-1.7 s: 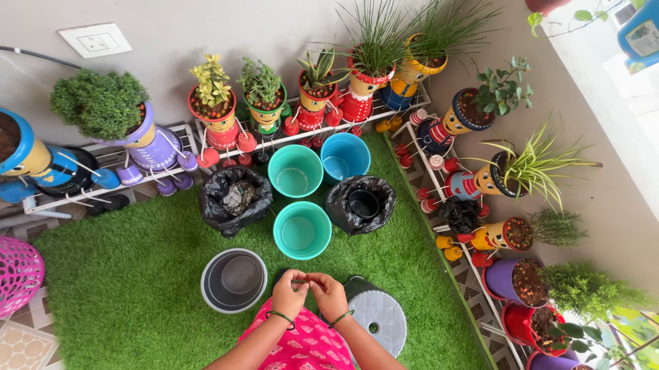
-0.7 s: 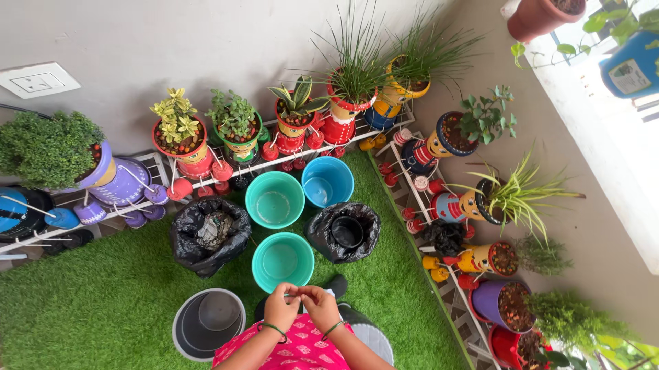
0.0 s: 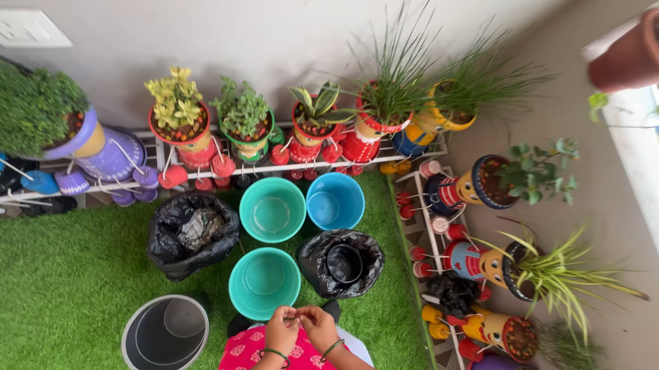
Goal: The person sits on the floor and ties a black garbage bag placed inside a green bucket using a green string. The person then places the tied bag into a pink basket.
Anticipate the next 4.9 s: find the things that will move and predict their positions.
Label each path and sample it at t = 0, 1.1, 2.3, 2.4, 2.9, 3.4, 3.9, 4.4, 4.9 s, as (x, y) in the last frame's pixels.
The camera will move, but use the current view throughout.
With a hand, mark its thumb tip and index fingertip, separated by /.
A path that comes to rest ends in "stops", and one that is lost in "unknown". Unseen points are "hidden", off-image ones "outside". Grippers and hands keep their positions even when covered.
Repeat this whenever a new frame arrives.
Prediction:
thin green string: (298, 316) (301, 275) (326, 290) (326, 292) (319, 282) (316, 279) (323, 284) stops
left hand: (299, 317)/(295, 309) (302, 278)/(300, 278) (312, 278)/(312, 278) (313, 281)/(312, 278) (314, 271)/(299, 265) (310, 271)/(301, 265) (320, 282)/(315, 277) (319, 284)/(309, 274) (317, 287)/(322, 276)
right hand: (300, 316)/(298, 311) (304, 272)/(302, 273) (340, 301)/(340, 299) (335, 300)/(336, 296) (322, 302)/(319, 293) (325, 283)/(328, 280) (324, 289)/(327, 280) (323, 298)/(328, 285) (325, 294)/(325, 292)

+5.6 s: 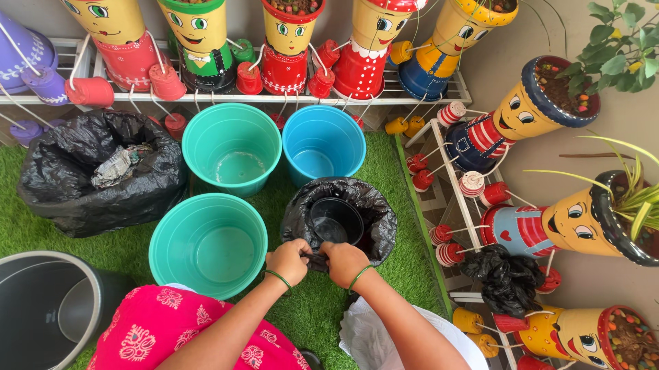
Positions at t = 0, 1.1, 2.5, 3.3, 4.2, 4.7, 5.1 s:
thin green string: (316, 254) (320, 254) (321, 252) (326, 250) (327, 248) (330, 244) (334, 243)
left hand: (306, 259)/(310, 256) (317, 262)/(312, 255) (319, 254)/(312, 254) (325, 254)/(320, 250) (319, 244)/(316, 244) (320, 242)/(316, 241) (320, 238)/(318, 235)
right hand: (329, 262)/(325, 256) (326, 257)/(334, 254) (324, 258)/(331, 254) (329, 249)/(336, 252) (334, 256)/(336, 251) (344, 253)/(341, 241) (347, 260)/(352, 249)

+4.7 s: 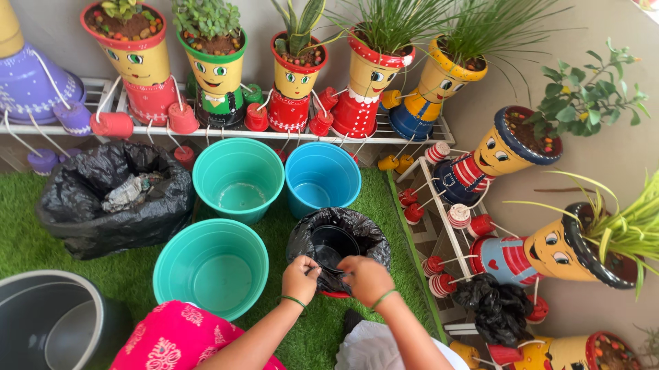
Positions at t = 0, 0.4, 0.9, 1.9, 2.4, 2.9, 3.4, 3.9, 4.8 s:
left hand: (319, 269)/(315, 268) (319, 265)/(318, 262) (316, 268)/(321, 265) (324, 270)/(321, 270) (331, 271)/(325, 273) (326, 272)/(329, 269) (334, 271)/(326, 274) (325, 268)/(324, 268) (328, 269)/(329, 266)
right hand: (344, 278)/(341, 267) (346, 285)/(351, 276) (339, 278)/(340, 275) (343, 279)/(347, 274) (340, 277)/(347, 275) (341, 276)/(345, 275) (339, 280)/(347, 275) (344, 272)/(348, 270) (342, 267)/(345, 256)

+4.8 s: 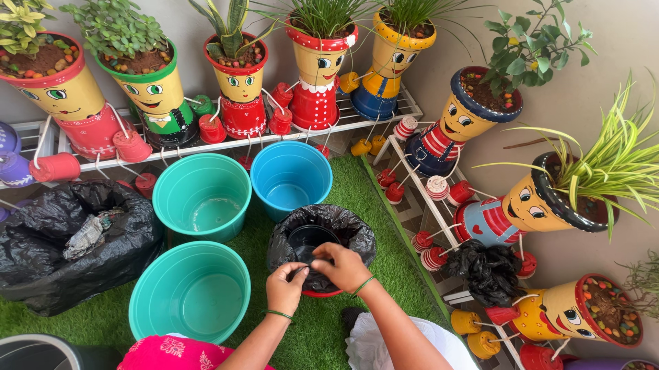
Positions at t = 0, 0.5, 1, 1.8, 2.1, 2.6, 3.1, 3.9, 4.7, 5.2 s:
right hand: (316, 264)/(317, 253) (322, 265)/(324, 262) (316, 274)/(313, 270) (318, 269)/(317, 264) (318, 270)/(321, 266) (322, 269)/(324, 265) (318, 269)/(316, 262) (322, 267)/(324, 261) (325, 266)/(328, 263) (329, 274)/(332, 255)

